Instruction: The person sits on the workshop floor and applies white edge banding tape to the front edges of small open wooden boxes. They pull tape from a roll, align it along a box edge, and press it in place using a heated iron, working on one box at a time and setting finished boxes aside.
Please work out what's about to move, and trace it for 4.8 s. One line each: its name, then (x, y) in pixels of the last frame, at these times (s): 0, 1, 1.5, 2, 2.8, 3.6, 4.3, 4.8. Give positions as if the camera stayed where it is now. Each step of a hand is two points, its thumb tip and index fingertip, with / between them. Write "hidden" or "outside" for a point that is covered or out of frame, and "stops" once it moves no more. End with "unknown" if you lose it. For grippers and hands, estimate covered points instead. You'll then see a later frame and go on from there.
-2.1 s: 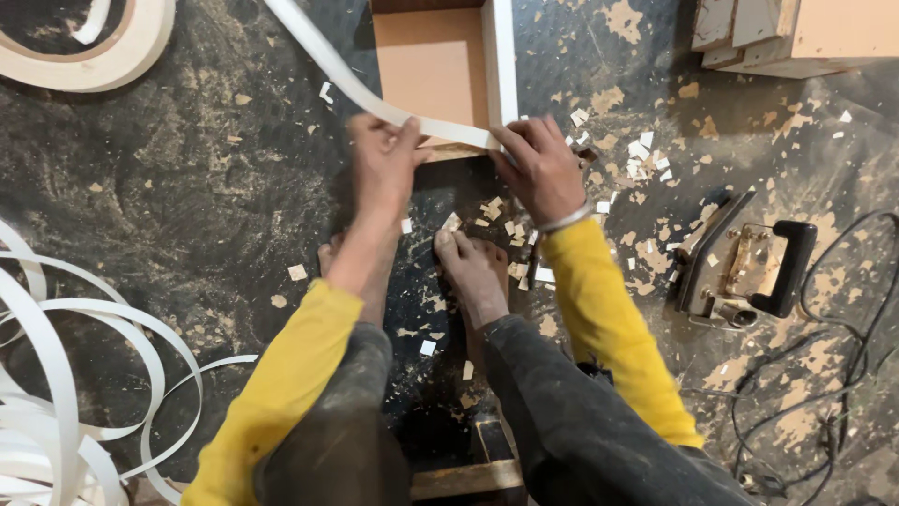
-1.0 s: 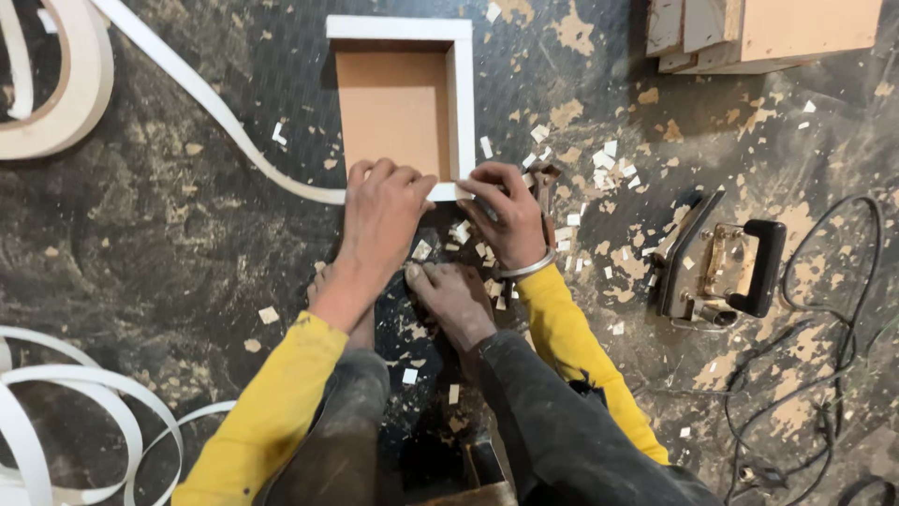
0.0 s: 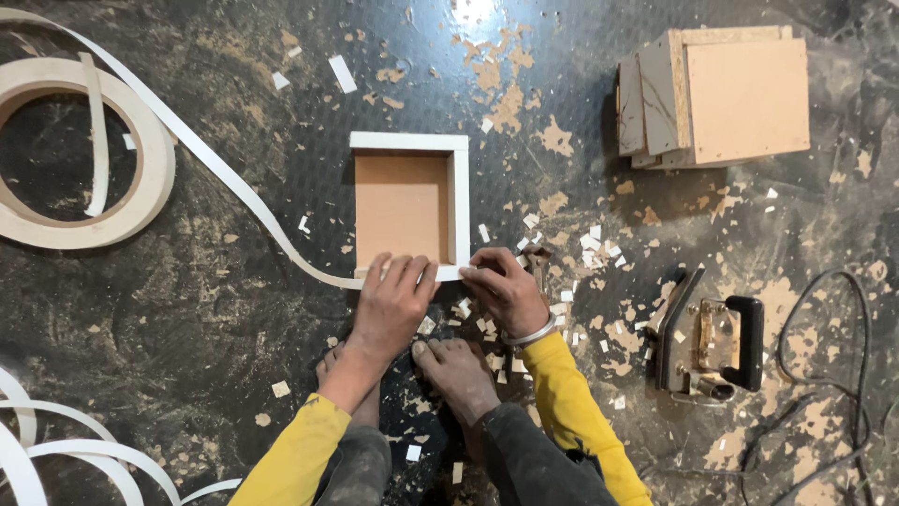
white edge banding strip: (246, 194) (238, 191) (238, 192) (240, 192) (237, 176) (248, 178) (239, 188) (231, 187)
metal iron with black handle: (708, 339) (708, 339) (708, 339) (705, 337) (543, 315) (518, 297) (504, 289) (494, 288)
left hand: (433, 285)/(430, 261) (423, 283)/(427, 268) (425, 292)/(438, 262) (427, 293)/(437, 263) (436, 274)/(449, 254) (450, 267)/(455, 254) (391, 277)/(392, 259) (376, 281)/(376, 260)
right hand: (466, 282)/(465, 270) (466, 280)/(464, 268) (464, 282)/(464, 267) (671, 303)/(718, 291) (553, 306)/(568, 278) (521, 284)/(540, 260) (507, 277)/(530, 262) (497, 279)/(515, 256)

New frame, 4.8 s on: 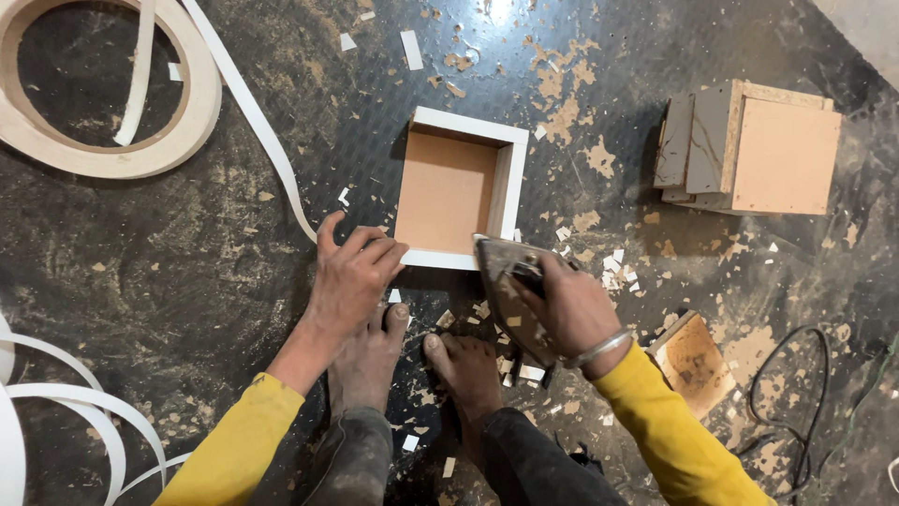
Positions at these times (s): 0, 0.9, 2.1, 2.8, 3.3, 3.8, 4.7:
white edge banding strip: (270, 143) (269, 143) (279, 148) (275, 178) (192, 221) (198, 225) (235, 233)
metal iron with black handle: (524, 295) (450, 278) (426, 271) (453, 269) (453, 272) (435, 271) (426, 279)
left hand: (399, 267)/(403, 246) (393, 269)/(394, 243) (387, 250)/(372, 254) (416, 266)/(417, 270) (371, 257)/(363, 254) (370, 254)/(372, 251) (385, 252)/(387, 246)
right hand: (520, 286)/(539, 266) (438, 267)/(471, 255) (418, 259)/(452, 249) (445, 265)/(474, 253) (438, 270)/(468, 258) (424, 259)/(455, 248) (434, 248)/(471, 250)

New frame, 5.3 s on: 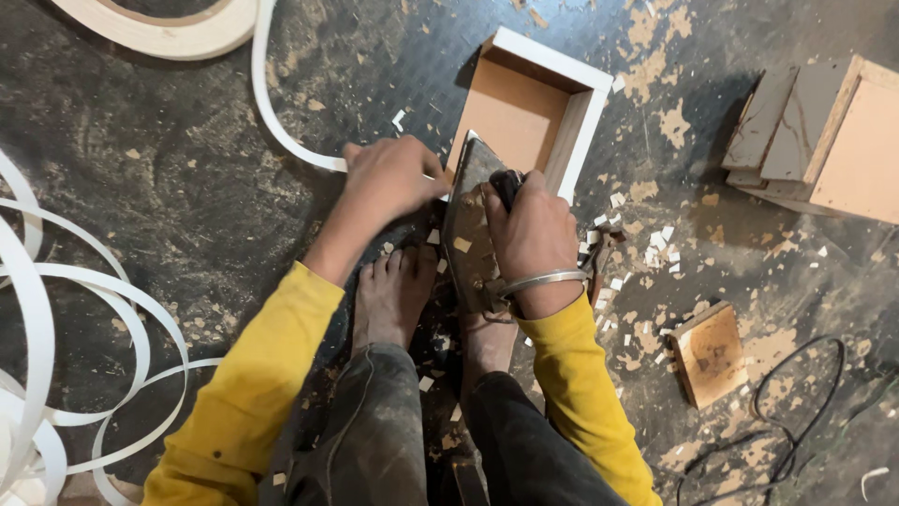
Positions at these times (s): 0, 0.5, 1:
white edge banding strip: (278, 131) (292, 145) (290, 123)
left hand: (444, 191)/(441, 185) (439, 183)/(433, 182) (421, 191)/(434, 157)
right hand: (486, 191)/(522, 200) (484, 193)/(520, 201) (503, 198)/(532, 201)

